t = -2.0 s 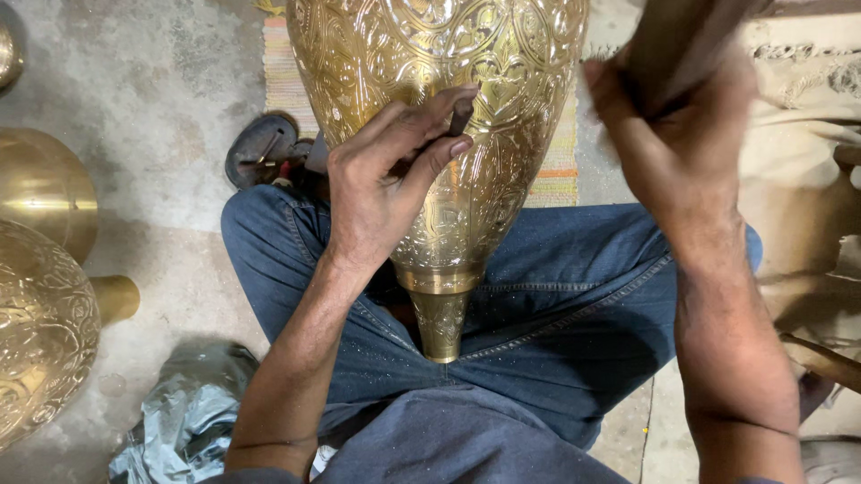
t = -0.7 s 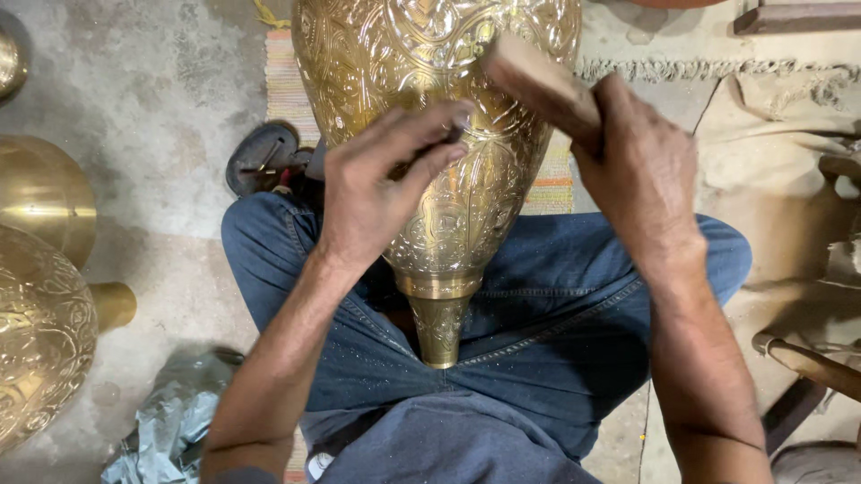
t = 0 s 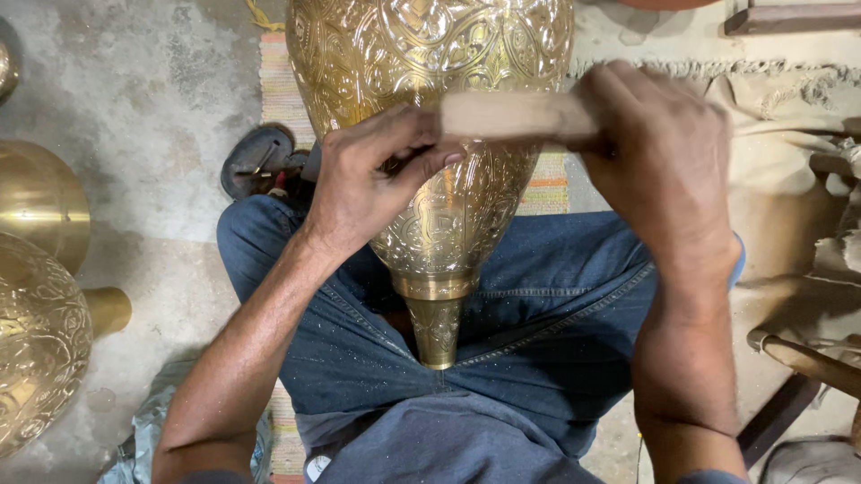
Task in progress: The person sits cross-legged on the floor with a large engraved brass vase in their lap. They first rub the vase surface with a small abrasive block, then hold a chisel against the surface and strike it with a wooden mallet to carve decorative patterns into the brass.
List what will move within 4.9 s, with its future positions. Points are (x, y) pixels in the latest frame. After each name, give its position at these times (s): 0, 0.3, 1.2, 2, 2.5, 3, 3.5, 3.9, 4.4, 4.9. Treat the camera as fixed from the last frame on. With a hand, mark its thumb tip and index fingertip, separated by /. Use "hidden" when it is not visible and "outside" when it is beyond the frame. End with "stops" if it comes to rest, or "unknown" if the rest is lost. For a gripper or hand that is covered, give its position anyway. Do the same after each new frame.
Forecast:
wooden block mallet: (558, 120) (559, 118) (693, 67) (670, 76) (689, 86) (630, 103) (547, 99) (651, 69) (563, 109) (576, 101)
left hand: (453, 159)/(450, 123) (454, 157)/(449, 120) (456, 154)/(459, 111) (454, 160)/(458, 115) (454, 165)/(462, 119) (458, 160)/(469, 115) (452, 149)/(449, 100) (450, 147)/(448, 98) (452, 148)/(451, 104) (451, 146)/(448, 94)
right hand: (580, 113)/(594, 118) (585, 111)/(599, 107) (595, 100)/(619, 104) (577, 122)/(593, 129) (573, 131)/(587, 137) (580, 124)/(597, 126) (569, 122)/(585, 104) (598, 93)/(609, 81) (605, 99)/(624, 95) (609, 97)/(612, 90)

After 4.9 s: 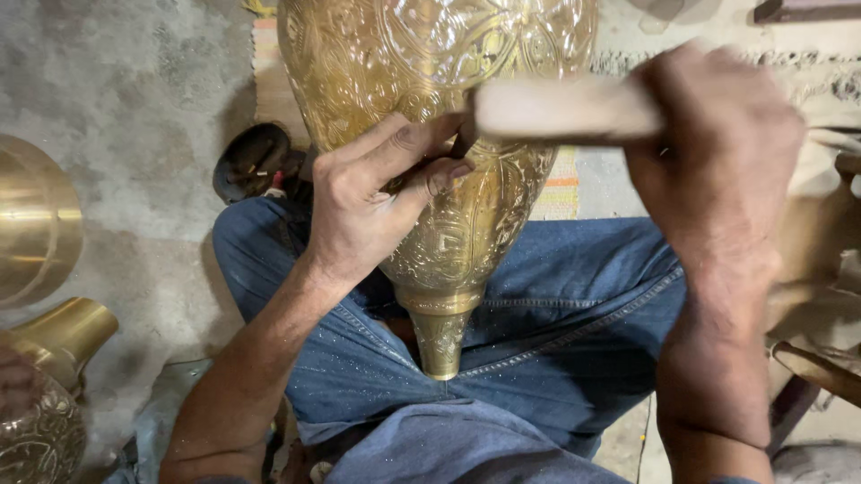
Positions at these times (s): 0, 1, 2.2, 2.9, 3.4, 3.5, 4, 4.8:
small metal chisel: (464, 138) (368, 129) hidden (432, 165) (437, 160) (438, 160) (442, 157) (448, 153)
wooden block mallet: (599, 112) (616, 91) (540, 127) (591, 98) (605, 92) (562, 137) (578, 122) (659, 60)
left hand: (461, 165)/(460, 112) (400, 140)/(381, 98) (440, 188)/(422, 162) (439, 183)/(424, 157) (442, 180)/(429, 150) (442, 179)/(430, 149) (443, 179)/(428, 140) (441, 178)/(432, 146)
right hand: (637, 108)/(641, 102) (623, 111)/(650, 108) (565, 119)/(566, 79) (604, 114)/(622, 94) (573, 123)/(612, 76) (581, 123)/(612, 92) (603, 110)/(620, 97) (582, 120)/(614, 88)

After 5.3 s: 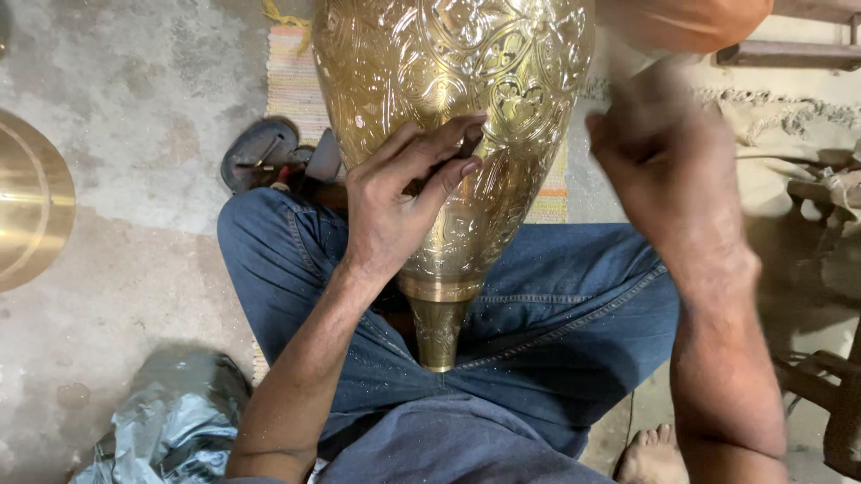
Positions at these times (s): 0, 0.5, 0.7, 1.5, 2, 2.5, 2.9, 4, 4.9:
small metal chisel: (470, 140) (472, 141) (472, 140) (431, 159) (433, 157) (435, 155) (437, 154) hidden hidden
wooden block mallet: (646, 81) (589, 116) (669, 76) (585, 92) (555, 99) (559, 112) (558, 92) (553, 113) (592, 123)
left hand: (468, 168)/(461, 127) (471, 171)/(464, 129) (471, 170)/(466, 131) (447, 178)/(420, 143) (446, 173)/(419, 140) (446, 176)/(422, 139) (446, 176)/(424, 139) (448, 179)/(430, 149) (346, 118)/(337, 102)
right hand: (604, 124)/(638, 81) (598, 135)/(618, 130) (606, 125)/(641, 116) (590, 85)/(602, 71) (594, 65)/(594, 56) (584, 88)/(597, 74) (582, 96)/(603, 84) (592, 102)/(601, 87) (586, 80)/(566, 103)

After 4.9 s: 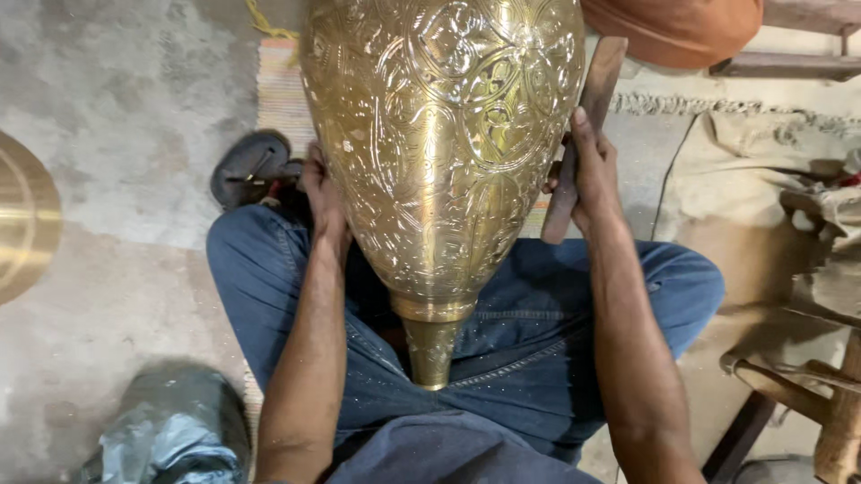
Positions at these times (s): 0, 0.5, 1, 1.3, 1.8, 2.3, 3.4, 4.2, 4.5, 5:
wooden block mallet: (584, 138) (564, 149) (557, 158) (578, 154) (671, 146) (661, 139) (571, 156) (604, 149) (654, 132) (639, 134)
left hand: (335, 134)/(326, 118) (302, 126)/(301, 117) (468, 214)/(463, 181) (466, 205)/(461, 177) (467, 209)/(462, 180) (465, 206)/(458, 181) (468, 211)/(462, 179) (469, 209)/(462, 187) stops
right hand: (577, 97)/(557, 117) (568, 109)/(540, 113) (575, 190)/(593, 148) (593, 177)/(611, 139) (592, 153)/(628, 147) (595, 151)/(623, 135) (600, 143)/(615, 139) (593, 167)/(610, 156) (585, 169)/(609, 159) (579, 171)/(606, 155)

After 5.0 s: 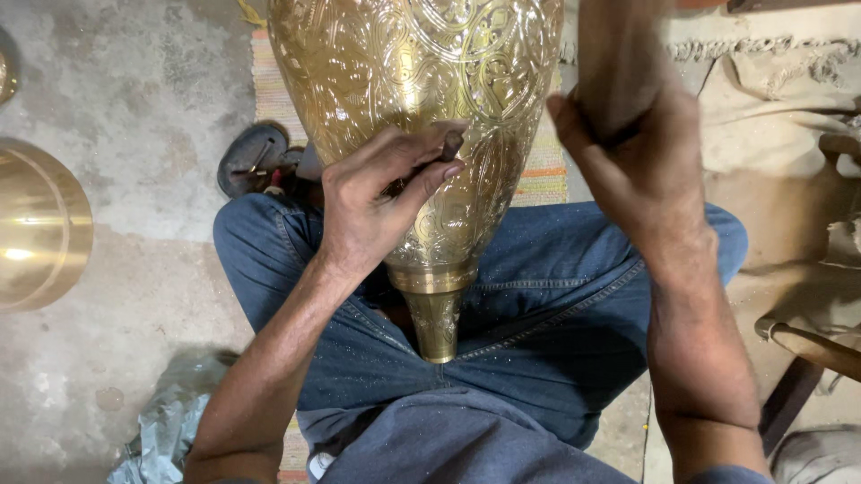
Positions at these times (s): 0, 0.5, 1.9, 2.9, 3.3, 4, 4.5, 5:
small metal chisel: (451, 145) (453, 145) (452, 147) (433, 148) (420, 153) hidden hidden hidden
wooden block mallet: (619, 65) (618, 66) (693, 66) (544, 89) (701, 39) (524, 122) (524, 124) (512, 131)
left hand: (447, 174)/(438, 150) (447, 174)/(440, 141) (445, 174)/(444, 138) (437, 173)/(426, 137) (433, 179)/(413, 139) (433, 180)/(413, 145) (431, 181)/(414, 149) (433, 183)/(417, 154)
right hand: (560, 116)/(584, 92) (560, 117)/(579, 112) (601, 92)/(612, 90) (558, 113)/(581, 98) (556, 72)/(579, 49) (543, 100)/(567, 88) (544, 112)/(558, 88) (531, 110)/(546, 92)

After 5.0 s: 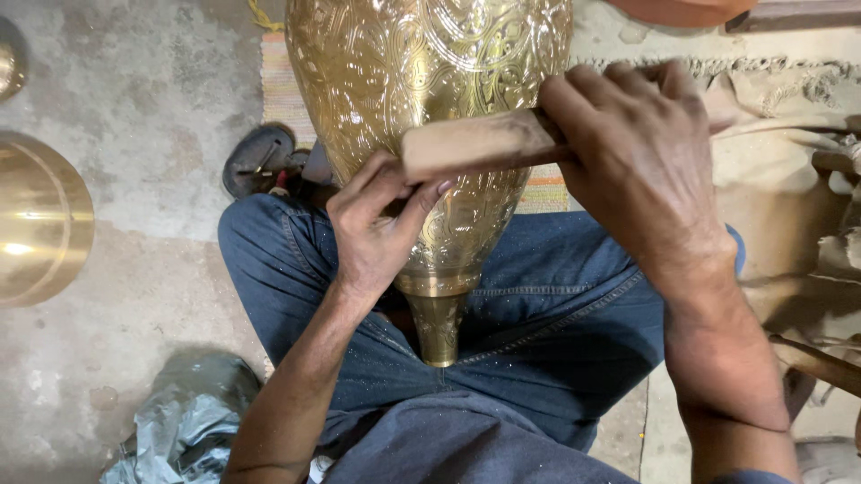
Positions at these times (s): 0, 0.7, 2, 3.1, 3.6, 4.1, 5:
small metal chisel: hidden (461, 151) hidden (477, 144) stops
wooden block mallet: (525, 138) (541, 127) (557, 140) (578, 124) (573, 127) (596, 114) (656, 97)
left hand: (443, 188)/(429, 159) (457, 168)/(454, 136) (462, 171)/(462, 143) (469, 174)/(472, 138) (470, 173)/(475, 134) (467, 169)/(469, 129) (459, 172)/(463, 133)
right hand: (544, 119)/(559, 103) (555, 140)/(576, 128) (581, 139)/(596, 135) (597, 133)/(606, 126) (588, 135)/(605, 133) (592, 128)/(622, 113) (583, 124)/(596, 127)

